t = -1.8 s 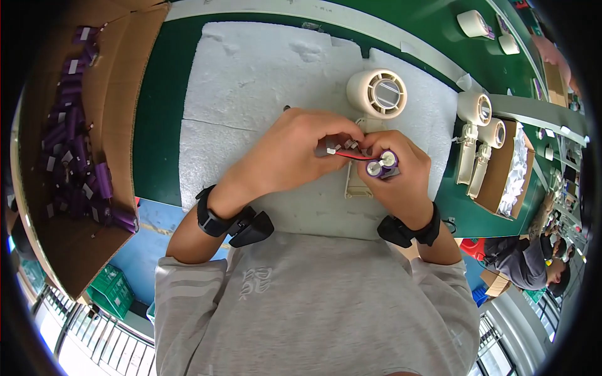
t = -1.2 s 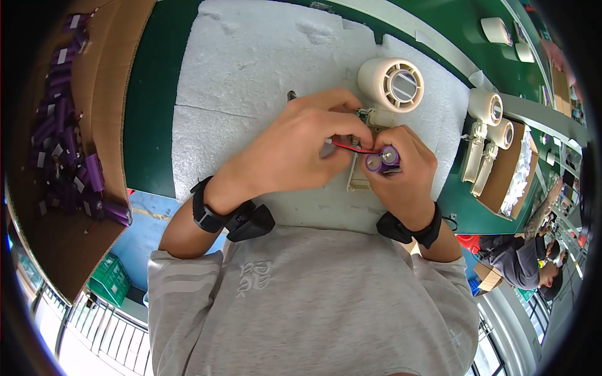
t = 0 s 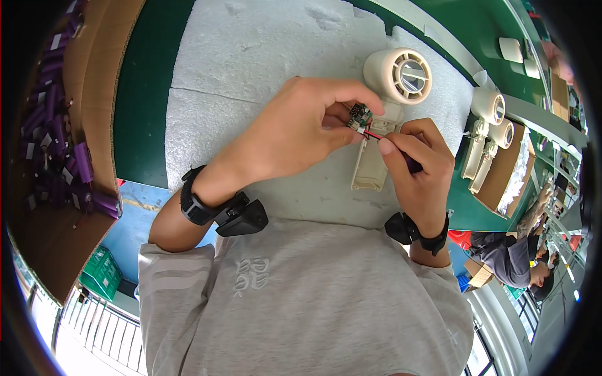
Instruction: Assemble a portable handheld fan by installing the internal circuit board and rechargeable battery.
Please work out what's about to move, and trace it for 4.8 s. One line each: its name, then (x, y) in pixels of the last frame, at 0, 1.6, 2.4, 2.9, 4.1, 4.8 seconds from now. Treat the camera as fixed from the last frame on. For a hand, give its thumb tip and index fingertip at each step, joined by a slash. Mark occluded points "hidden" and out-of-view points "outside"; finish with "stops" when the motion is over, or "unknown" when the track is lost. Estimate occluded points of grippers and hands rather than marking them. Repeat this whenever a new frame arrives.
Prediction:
cream handheld fan body: (388, 111) (388, 111) (386, 111) (383, 109) (367, 99) (350, 95)
purple battery pack: (410, 160) (413, 145) (415, 155) (402, 159) (377, 141) (365, 133)
small green circuit board: (359, 118) (387, 118) (385, 128) (380, 127) (373, 114) (364, 111)
left hand: (353, 139)/(373, 117) (355, 127)/(380, 108) (358, 132)/(387, 111) (358, 129)/(384, 110) (354, 125)/(380, 114) (347, 121)/(370, 108)
right hand: (382, 143)/(386, 138) (376, 129)/(395, 101) (389, 139)/(397, 120) (387, 138)/(393, 122) (415, 156)/(421, 145) (399, 163)/(405, 158)

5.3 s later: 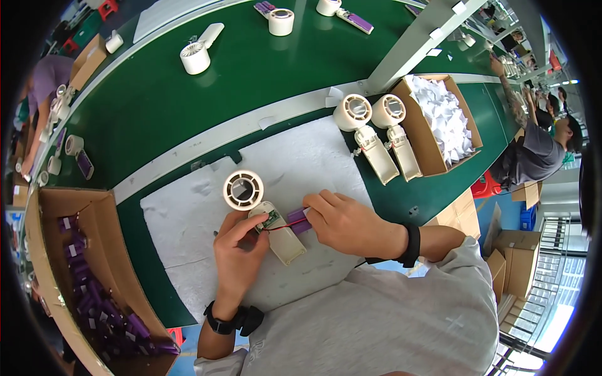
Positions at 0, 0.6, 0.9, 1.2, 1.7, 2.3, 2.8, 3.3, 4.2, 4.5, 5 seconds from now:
cream handheld fan body: (261, 212) (251, 207) (248, 210) (248, 210) (246, 212) (240, 214) (241, 215) (159, 57) stops
purple battery pack: (300, 220) (255, 232) (263, 261) (254, 273) (241, 259) (222, 255) (236, 253) (130, 111) stops
cream handheld fan body: hidden hidden hidden hidden hidden hidden (227, 59) (269, 15) (278, 192) (271, 200) (271, 200)
left hand: (263, 233)/(265, 215) (262, 226)/(262, 207) (262, 227)/(260, 208) (268, 226)/(263, 207) (261, 230)/(264, 207) (268, 232)/(264, 209) (272, 240)/(264, 212) (254, 306)/(246, 293) (87, 218)/(77, 210) (81, 228)/(74, 227) (271, 243)/(251, 203)
right hand: (321, 222)/(319, 216) (306, 217)/(278, 201) (325, 256)/(287, 226) (323, 277)/(281, 234) (311, 253)/(275, 231) (305, 248)/(277, 229) (301, 252)/(270, 229) (247, 49)/(248, 19) (277, 149)/(269, 134) (324, 186)/(304, 151) (304, 178)/(295, 169)

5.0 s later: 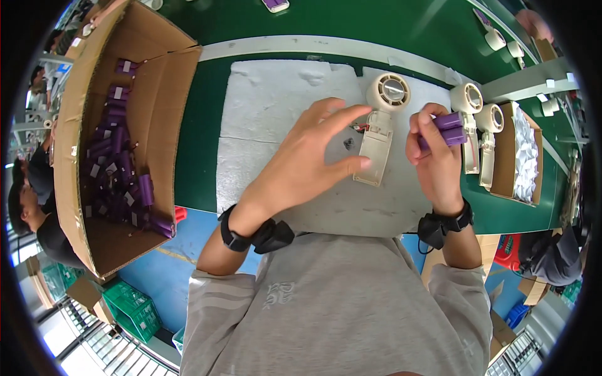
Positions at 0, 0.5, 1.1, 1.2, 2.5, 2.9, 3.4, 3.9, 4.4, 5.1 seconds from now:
purple battery pack: (442, 132) (400, 163) (400, 164) (425, 149) (404, 168) (406, 167) (409, 165) (407, 164) (411, 153) (403, 155)
small green circuit board: (358, 128) (364, 147) (368, 142) (364, 138) (369, 136) (366, 138) (362, 140) (363, 135) (373, 137) (383, 140)
left hand: (363, 160)/(370, 111) (365, 156)/(372, 141) (358, 152)/(373, 143) (354, 152)/(370, 142) (371, 161)/(375, 150) (367, 156)/(372, 145) (357, 157)/(366, 133) (363, 152)/(370, 132) (359, 151)/(376, 125) (360, 149)/(374, 132)
right hand: (421, 120)/(411, 112) (386, 150)/(387, 136) (381, 156)/(385, 142) (392, 147)/(401, 138) (380, 169)/(388, 166) (383, 159)/(381, 148) (381, 160)/(377, 150) (382, 155)/(381, 148) (383, 152)/(388, 130) (377, 154)/(381, 125)

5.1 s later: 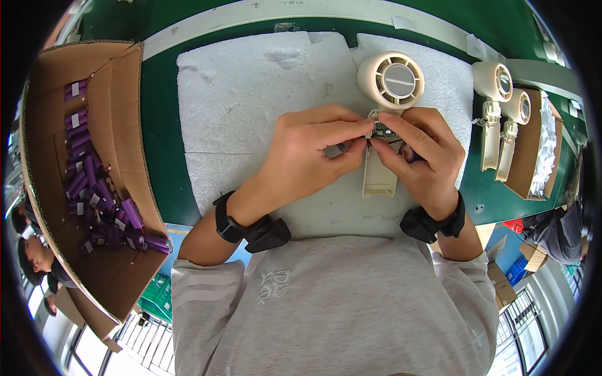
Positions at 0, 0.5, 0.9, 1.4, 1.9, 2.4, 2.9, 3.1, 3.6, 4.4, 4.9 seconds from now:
cream handheld fan body: (387, 115) (387, 115) (386, 116) (385, 115) (383, 116) (373, 109) (373, 113) (373, 114) (374, 112) (340, 92) (338, 90)
purple battery pack: (410, 151) (418, 150) (426, 154) (418, 158) (418, 151) (411, 148) (403, 150) (404, 150) (404, 147) (394, 132) (390, 167)
small green circuit board: (385, 130) (380, 126) (385, 135) (379, 132) (375, 128) (370, 123) (371, 128) (371, 126) (372, 124) (346, 105) (349, 104)
left hand: (355, 141)/(374, 123) (365, 145)/(379, 118) (369, 148)/(386, 116) (369, 146)/(380, 120) (366, 136)/(390, 128) (357, 133)/(382, 118) (357, 134)/(381, 120) (357, 134)/(380, 121) (357, 135)/(380, 120) (333, 118)/(354, 96) (342, 117)/(353, 92)
right hand: (377, 144)/(382, 114) (379, 136)/(385, 113) (393, 143)/(396, 124) (391, 139)/(392, 122) (391, 142)/(401, 121) (425, 154)/(428, 128) (412, 162)/(417, 153) (415, 161)/(420, 152) (415, 162)/(419, 158) (472, 70)/(472, 53) (399, 182)/(376, 126)

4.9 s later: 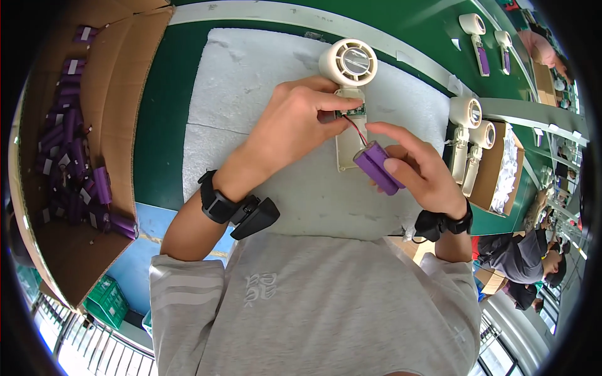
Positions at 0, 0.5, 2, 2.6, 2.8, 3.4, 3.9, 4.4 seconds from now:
cream handheld fan body: (349, 96) (351, 99) (352, 98) (353, 100) (356, 98) (461, 8) stops
purple battery pack: (379, 168) (375, 173) (350, 136) (357, 146) (353, 148) (472, 34) stops
cream handheld fan body: outside outside outside outside outside outside (370, 86) (372, 122)
small green circuit board: hidden hidden hidden outside outside (363, 20) (352, 96) (347, 144)
left hand: (342, 122)/(358, 101) (346, 130)/(360, 108) (346, 134)/(359, 106) (343, 140)/(361, 104) (343, 139)/(365, 103) (329, 85)/(325, 42) (84, 90)/(65, 94) (165, 49)/(160, 16)
right hand: (384, 183)/(370, 134) (379, 214)/(360, 144) (354, 173)/(361, 140) (352, 170)/(360, 124) (354, 168)/(355, 125) outside (387, 142)/(403, 141) (382, 179)/(391, 136)

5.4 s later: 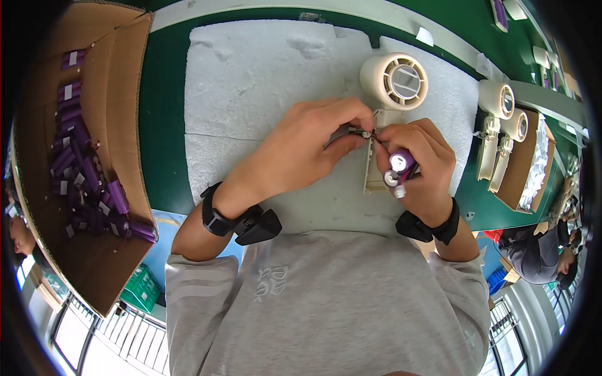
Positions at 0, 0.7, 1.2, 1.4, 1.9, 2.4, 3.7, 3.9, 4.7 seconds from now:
purple battery pack: (401, 167) (390, 166) (385, 171) (407, 174) (430, 170) (422, 160) (419, 153) stops
small green circuit board: (359, 133) (361, 131) (359, 133) (362, 134) (359, 134) (360, 135) (381, 126) (383, 125) (385, 132)
left hand: (357, 142)/(366, 127) (348, 140)/(365, 139) (354, 153)/(366, 132) (350, 152)/(370, 139) (366, 157)/(374, 139) (366, 145)/(375, 130) (356, 140)/(382, 115) (357, 138)/(380, 117) (367, 146)/(383, 119)
right hand: (381, 147)/(394, 146) (378, 153)/(383, 143) (381, 160)/(380, 149) (377, 164)/(388, 151) (390, 166)/(401, 165) (386, 149)/(387, 139) (380, 142)/(395, 114) (382, 140)/(395, 111) (391, 140)/(397, 125)

